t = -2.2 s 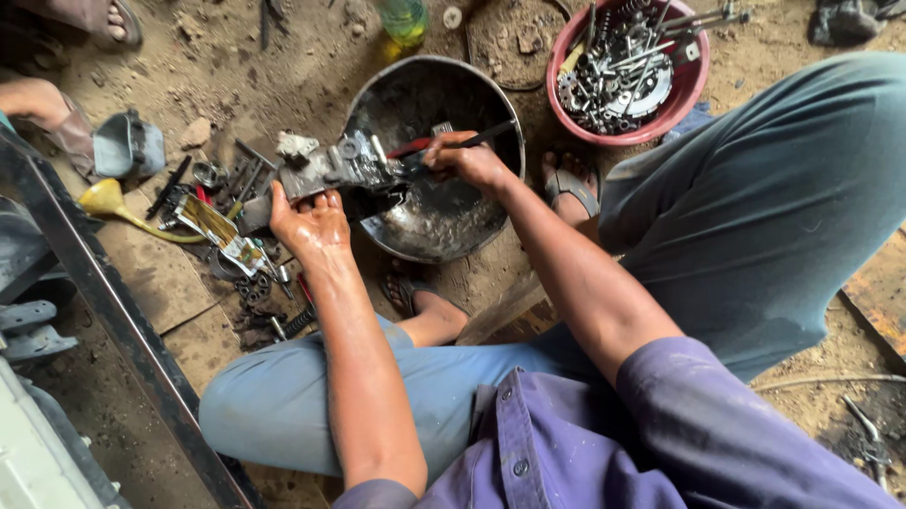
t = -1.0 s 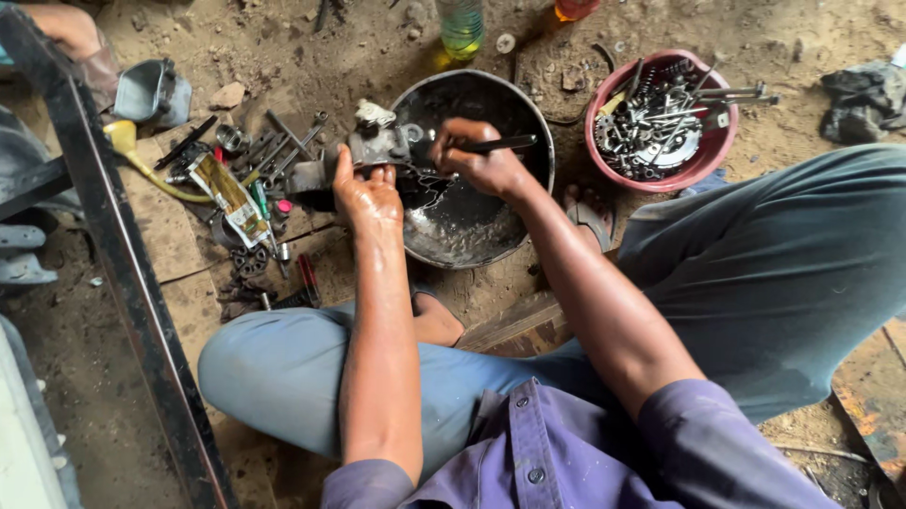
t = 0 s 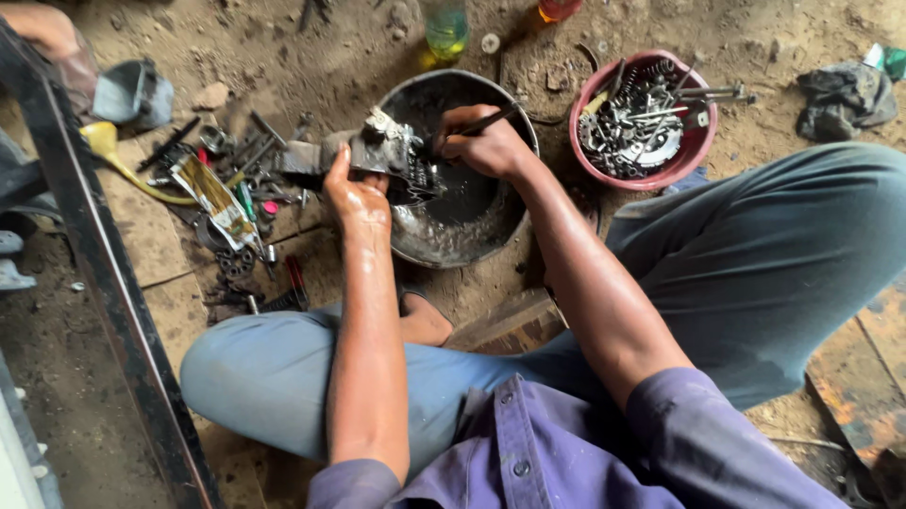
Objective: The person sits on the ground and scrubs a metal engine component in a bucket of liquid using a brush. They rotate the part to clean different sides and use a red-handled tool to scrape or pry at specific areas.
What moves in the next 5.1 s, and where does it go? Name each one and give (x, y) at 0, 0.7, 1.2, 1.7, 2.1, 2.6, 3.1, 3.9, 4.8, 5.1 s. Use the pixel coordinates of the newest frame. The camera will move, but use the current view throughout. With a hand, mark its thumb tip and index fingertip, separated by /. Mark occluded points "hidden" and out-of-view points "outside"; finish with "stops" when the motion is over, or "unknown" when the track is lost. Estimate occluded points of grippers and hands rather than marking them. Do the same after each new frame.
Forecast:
metal engine component: (365, 157) (374, 157) (371, 156) (373, 159) (381, 164) (379, 167) (383, 163) (403, 169) (406, 176) (410, 169)
black-handled brush: (474, 129) (476, 125) (470, 124) (524, 132) (476, 208) (472, 129) (447, 139) (489, 132) (485, 170) (483, 184)
left hand: (344, 155)/(354, 148) (359, 148)/(363, 143) (354, 148)/(359, 143) (344, 151)/(354, 144) (355, 151)/(365, 148) (381, 145)/(380, 146) (390, 149)/(390, 152) (389, 148)/(387, 151) (395, 170)/(398, 167) (407, 177)/(409, 163)
right hand: (453, 150)/(452, 146) (454, 144)/(450, 141) (446, 149)/(440, 146) (504, 144)/(494, 147) (477, 218)/(475, 208) (462, 150)/(448, 148) (428, 166)/(421, 160) (472, 155)/(463, 155) (481, 189)/(477, 178) (480, 192)/(481, 186)

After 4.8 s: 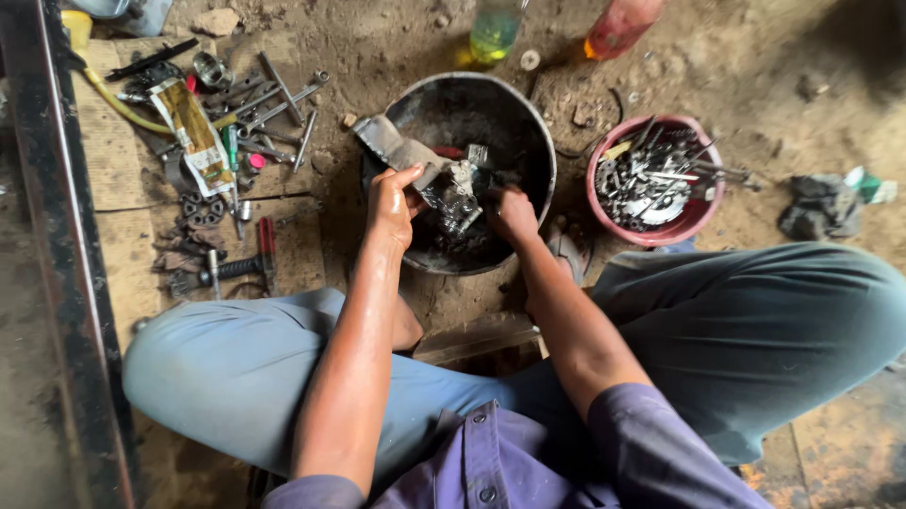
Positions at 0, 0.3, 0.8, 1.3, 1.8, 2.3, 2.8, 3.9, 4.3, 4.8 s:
metal engine component: (425, 177) (432, 172) (415, 164) (413, 149) (408, 144) (412, 155) (406, 157) stops
black-handled brush: (495, 188) (486, 201) (482, 208) (494, 141) (486, 139) (501, 137) (499, 185) (470, 124) (514, 116) (487, 196)
left hand: (415, 168)/(419, 166) (428, 179)/(432, 165) (374, 137)/(388, 158) (383, 134)/(395, 163) (392, 133)/(402, 157) (402, 140)/(402, 160) (382, 135)/(384, 159) (383, 136)/(376, 141) stops
right hand: (487, 206)/(485, 194) (484, 208)/(485, 201) (478, 216)/(478, 204) (455, 159)/(457, 154) (451, 151)/(445, 149) (460, 159)/(457, 155) (491, 194)/(490, 186) (430, 129)/(424, 122) (475, 119)/(473, 114) (494, 200)/(485, 190)

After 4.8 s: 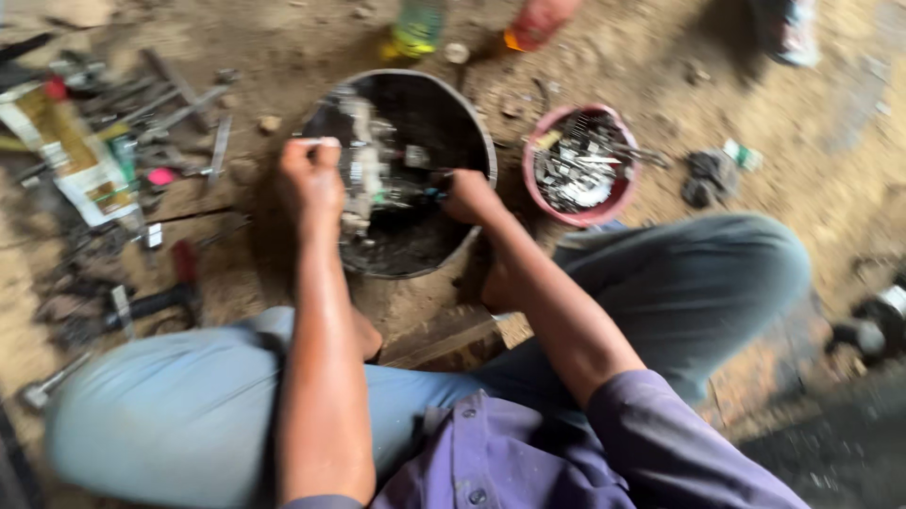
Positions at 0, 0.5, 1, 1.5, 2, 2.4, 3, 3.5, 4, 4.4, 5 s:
metal engine component: (354, 167) (352, 169) (354, 167) (341, 174) (351, 164) (353, 163) (355, 158) (359, 171) (363, 164) (395, 161) (599, 144)
black-handled brush: (436, 191) (427, 158) (427, 158) (427, 158) (427, 158) (427, 158) (427, 158) (427, 158) (427, 158) (427, 158) hidden
round metal basin: (396, 174) (396, 174) (396, 174) (396, 174) (396, 174) (396, 174) (396, 174) (396, 174) (396, 174) (406, 181) (548, 160)
pink basket of bolts and parts: (580, 164) (580, 164) (580, 164) (580, 164) (599, 153) (599, 148) (609, 126) (628, 101) outside stops
left hand: (332, 141)/(322, 148) (323, 144)/(316, 152) (326, 145)/(315, 150) (309, 152)/(304, 156) (318, 149)/(311, 148) (317, 149)/(311, 148) (319, 146)/(315, 142) (318, 153)/(315, 156) (327, 141)/(332, 151) (363, 136)/(350, 162) (612, 97)/(596, 110)
right hand: (446, 196)/(436, 186) (449, 122)/(449, 103) (783, 122)/(761, 97) (640, 217)/(636, 215) (613, 212)/(606, 209) (608, 210)/(601, 207) (620, 210)/(602, 211) (618, 188)/(600, 191) (615, 203)/(604, 206) (482, 188)/(482, 187) (615, 223)/(617, 222)

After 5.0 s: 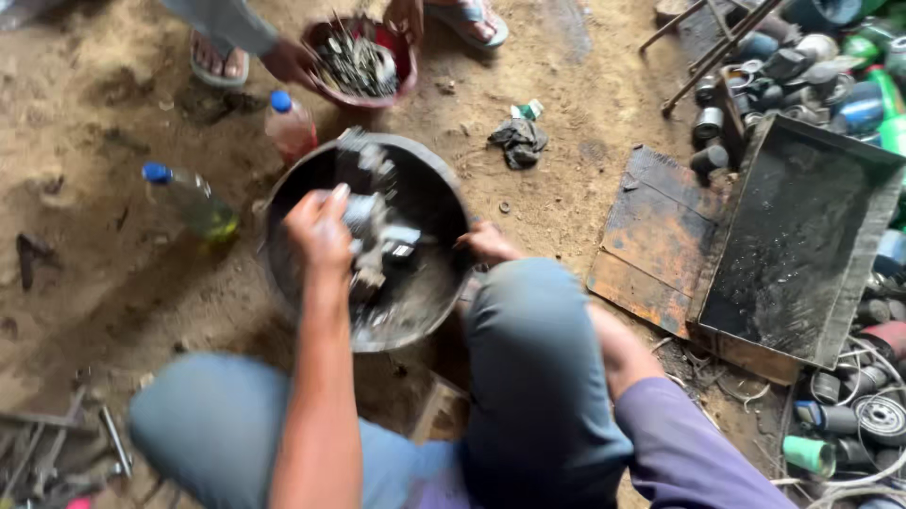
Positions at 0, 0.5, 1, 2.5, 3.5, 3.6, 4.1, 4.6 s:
metal engine component: (365, 226) (551, 172) (608, 221) (565, 207) (570, 203) (577, 206) (582, 205) (568, 194)
black-handled brush: hidden hidden hidden (599, 262) (618, 244) (624, 247) (626, 250) (567, 258)
round metal basin: (368, 243) (531, 188) (564, 244) (579, 235) stops
left hand: (342, 193)/(342, 208) (535, 143)/(528, 164) (605, 202)/(586, 221) (558, 171)/(550, 188) (573, 171)/(561, 157) (576, 177)/(564, 166) (585, 205)/(574, 154) (575, 177)/(554, 138)
right hand: (461, 239)/(465, 236) (584, 243)/(588, 243) (590, 312)/(588, 322) (592, 256)/(592, 260) (616, 228)/(611, 230) (622, 232)/(618, 238) (629, 232)/(622, 239) (562, 248)/(562, 248)

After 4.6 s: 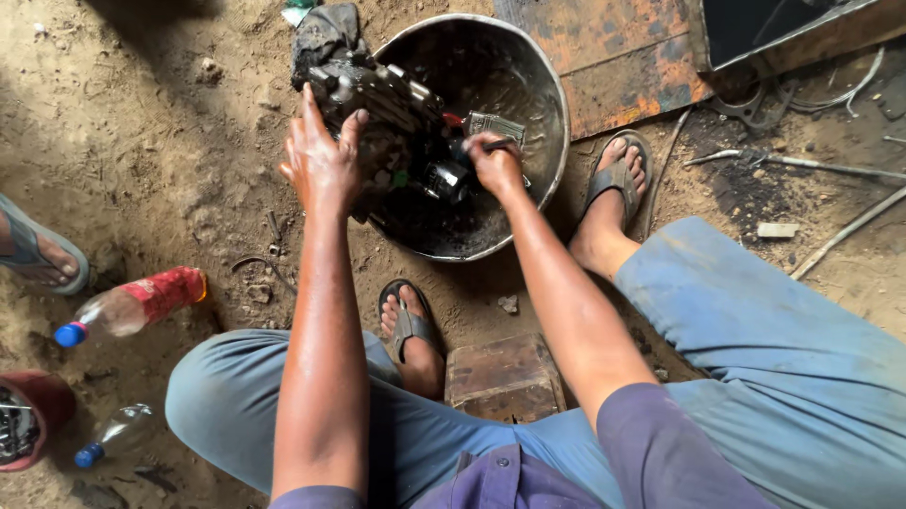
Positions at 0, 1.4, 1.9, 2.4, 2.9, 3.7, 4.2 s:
metal engine component: (385, 134) (400, 150) (411, 146) (408, 149) (405, 153) (411, 145) (405, 139)
black-handled brush: (484, 147) (474, 94) (488, 102) (482, 101) (495, 142) (477, 95) (460, 104)
left hand: (366, 114)/(301, 88) (414, 132)/(383, 72) (424, 145)/(390, 83) (426, 149)/(398, 87) (400, 138)/(370, 87) (410, 143)/(392, 87) (424, 147)/(385, 88)
right hand: (468, 146)/(469, 144) (430, 102)/(424, 86) (440, 110)/(431, 98) (434, 111)/(427, 101) (474, 147)/(479, 131) (420, 105)/(412, 84) (420, 119)/(405, 103)

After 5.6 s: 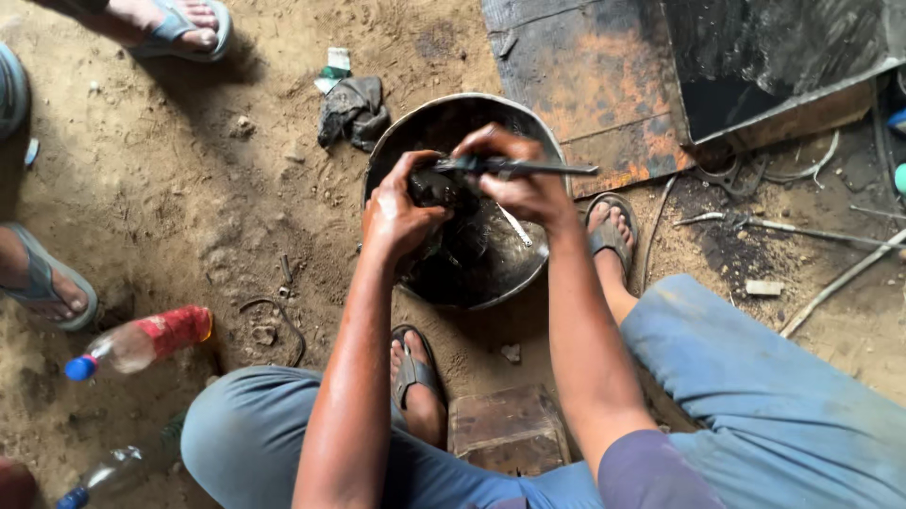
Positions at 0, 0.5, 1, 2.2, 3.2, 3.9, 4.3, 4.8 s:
metal engine component: (433, 201) (444, 206) (439, 201) (430, 195) (398, 205) stops
black-handled brush: (510, 167) (459, 131) (480, 138) (497, 203) (450, 179) (503, 195) (512, 179) (492, 168)
left hand: (448, 216)/(433, 154) (447, 226)/(428, 167) (443, 222)/(427, 163) (424, 186)/(386, 128) (387, 174)/(343, 151) (373, 174)/(331, 156) (380, 172)/(337, 152) (386, 174)/(339, 146)
right hand: (480, 174)/(453, 151) (452, 165)/(427, 152) (465, 156)/(436, 146) (489, 216)/(488, 203) (431, 189)/(430, 171) (483, 198)/(477, 187) (502, 192)/(502, 183) (478, 177)/(480, 169)

